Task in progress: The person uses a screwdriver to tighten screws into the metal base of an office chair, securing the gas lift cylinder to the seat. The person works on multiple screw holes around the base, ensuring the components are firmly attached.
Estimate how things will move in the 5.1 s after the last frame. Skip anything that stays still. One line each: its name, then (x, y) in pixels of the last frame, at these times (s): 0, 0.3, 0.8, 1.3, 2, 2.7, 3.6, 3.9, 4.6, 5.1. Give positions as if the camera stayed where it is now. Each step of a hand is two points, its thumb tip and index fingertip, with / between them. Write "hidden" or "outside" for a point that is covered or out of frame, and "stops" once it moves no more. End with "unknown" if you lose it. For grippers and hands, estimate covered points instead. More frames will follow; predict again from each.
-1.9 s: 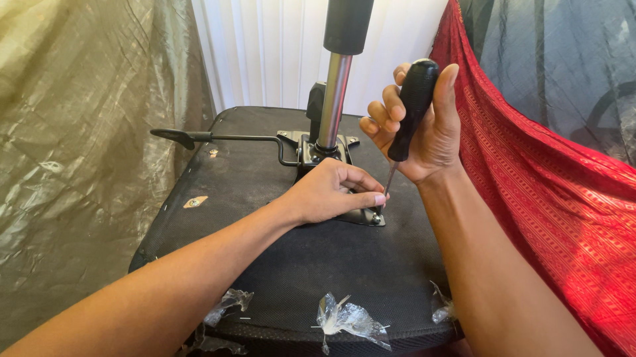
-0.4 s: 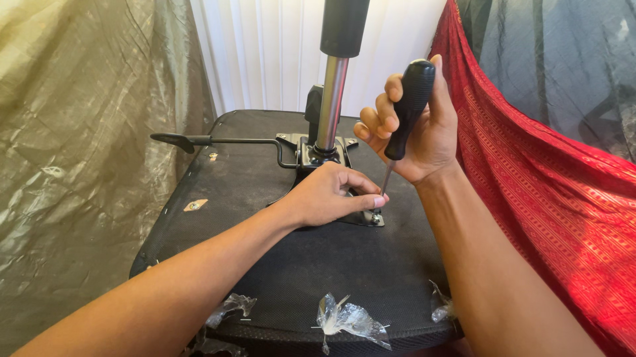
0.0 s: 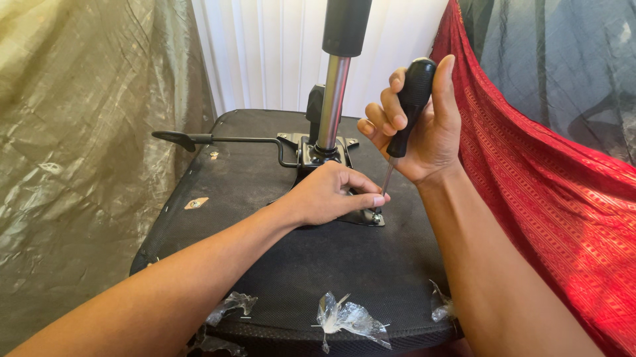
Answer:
left hand: (380, 202)/(384, 199) (379, 203)/(384, 199) (374, 184)/(383, 187) (380, 193)/(387, 193) (380, 199)/(388, 193) (380, 199)/(387, 194) (380, 200)/(384, 197) (378, 196)/(383, 192) (365, 174)/(374, 176) (367, 174)/(375, 177)
right hand: (460, 59)/(399, 95) (459, 61)/(397, 88) (461, 63)/(388, 80) (455, 64)/(401, 87) (458, 61)/(400, 91) (475, 68)/(423, 99) (446, 65)/(399, 79) (463, 58)/(405, 83) (451, 55)/(400, 82) (457, 58)/(406, 84)

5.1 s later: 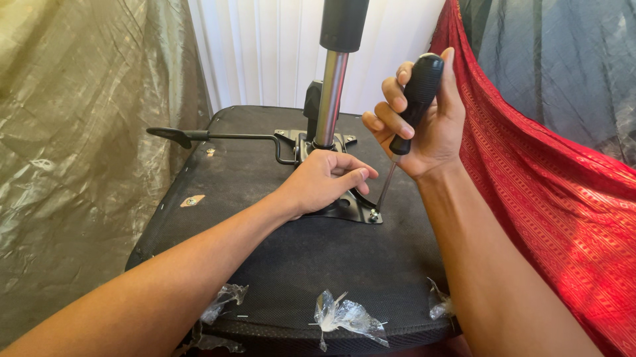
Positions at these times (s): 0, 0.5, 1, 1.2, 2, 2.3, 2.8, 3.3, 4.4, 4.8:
left hand: (366, 173)/(374, 176) (368, 179)/(376, 180) (376, 190)/(386, 187) (377, 192)/(386, 187) (380, 196)/(387, 189) (378, 194)/(387, 189) (378, 195)/(383, 191) (376, 194)/(381, 190) (376, 193)/(377, 193) (378, 194)/(383, 197)
right hand: (458, 56)/(406, 82) (457, 56)/(406, 81) (466, 47)/(404, 73) (466, 53)/(409, 80) (466, 50)/(418, 82) (469, 51)/(420, 83) (463, 48)/(414, 88) (461, 50)/(407, 87) (481, 56)/(425, 88) (476, 54)/(417, 86)

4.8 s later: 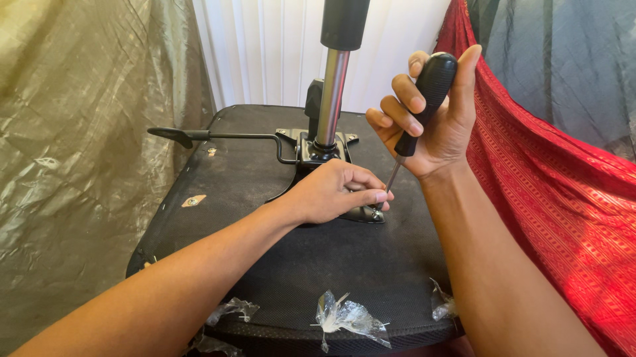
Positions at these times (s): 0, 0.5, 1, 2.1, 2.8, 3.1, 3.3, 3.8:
right hand: (486, 53)/(424, 86) (468, 51)/(419, 82) (479, 55)/(425, 87) (486, 52)/(437, 92) (488, 53)/(433, 89) (491, 54)/(434, 91) (492, 53)/(435, 89) (474, 57)/(430, 91)

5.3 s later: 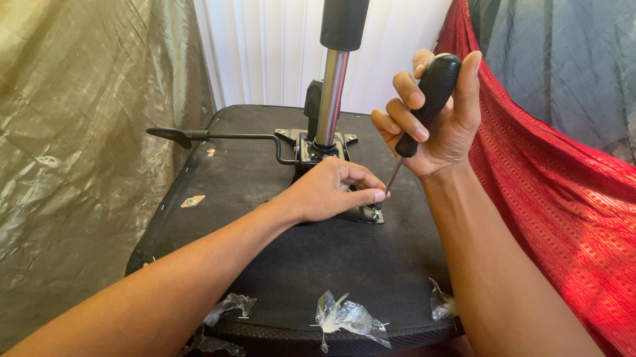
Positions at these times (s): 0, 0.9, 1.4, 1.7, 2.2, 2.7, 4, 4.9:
black-handled screwdriver: (418, 126) (416, 124) (413, 123) (418, 124) (418, 125) (412, 122) (444, 121) (357, 127)
silver screw: (375, 214) (375, 213) (375, 213) (375, 213) (376, 214) (375, 213) (372, 196) hidden
left hand: (380, 196)/(385, 193) (379, 198)/(382, 195) (379, 199)/(382, 196) (377, 196)/(382, 192) (379, 198)/(386, 193) (377, 201)/(383, 195) (377, 187)/(365, 191) (295, 98)/(303, 120)
right hand: (482, 59)/(426, 78) (465, 48)/(419, 93) (475, 52)/(420, 89) (470, 50)/(423, 85) (471, 49)/(420, 91) (467, 53)/(415, 86) (514, 75)/(462, 85) (333, 116)/(351, 136)

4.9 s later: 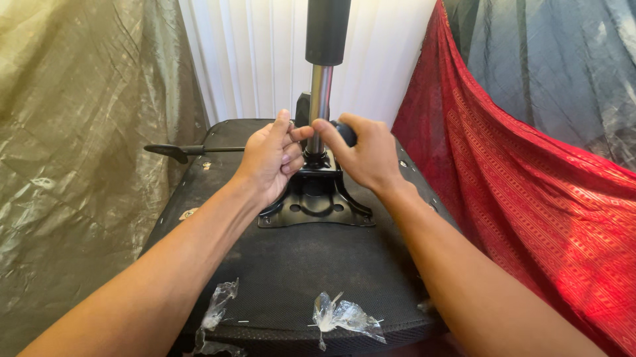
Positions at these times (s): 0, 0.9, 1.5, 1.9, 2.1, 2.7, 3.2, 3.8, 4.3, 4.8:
black-handled screwdriver: (345, 134) (345, 137) (351, 136) (353, 135) (353, 134) (357, 126) (420, 164) (429, 180) (422, 173) (422, 172)
black office chair seat: (303, 236) (303, 236) (303, 236) (303, 236) (303, 236) (303, 236) (308, 236) (318, 238) (325, 240) (324, 239)
metal chair base plate with gas lift cylinder and lever: (315, 165) (315, 165) (315, 165) (315, 165) (315, 165) (324, 163) (325, 164) (326, 163) (323, 166) (329, 163)
left hand: (284, 109)/(293, 129) (275, 140)/(287, 134) (327, 183)/(344, 204) (295, 144)/(314, 159) (302, 135)/(294, 133) (345, 163)/(313, 144) (345, 162)/(310, 141) (332, 150)/(311, 135) (327, 151)/(306, 137) (328, 142)/(301, 130)
right hand: (321, 125)/(340, 143) (321, 121)/(339, 144) (328, 119)/(344, 144) (328, 118)/(343, 142) (329, 117)/(343, 141) (324, 118)/(357, 128) (398, 175)/(430, 167) (410, 183)/(433, 182) (405, 175)/(419, 173) (406, 174)/(421, 171)

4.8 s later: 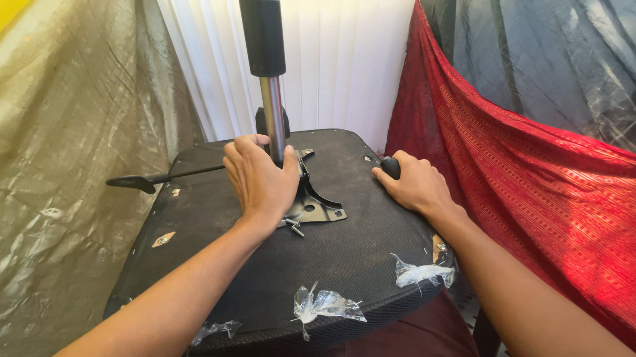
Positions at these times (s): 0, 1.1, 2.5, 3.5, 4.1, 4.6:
black-handled screwdriver: (392, 168) (454, 156) (456, 152) (474, 158) (478, 161) (473, 161)
left hand: (289, 147)/(261, 138) (440, 216)/(437, 208) (447, 231)/(447, 231) stops
right hand: (374, 172)/(392, 167) (434, 103)/(434, 123) (485, 79)/(446, 105) (519, 79)/(469, 105) (515, 87)/(482, 109) (503, 85)/(472, 108)

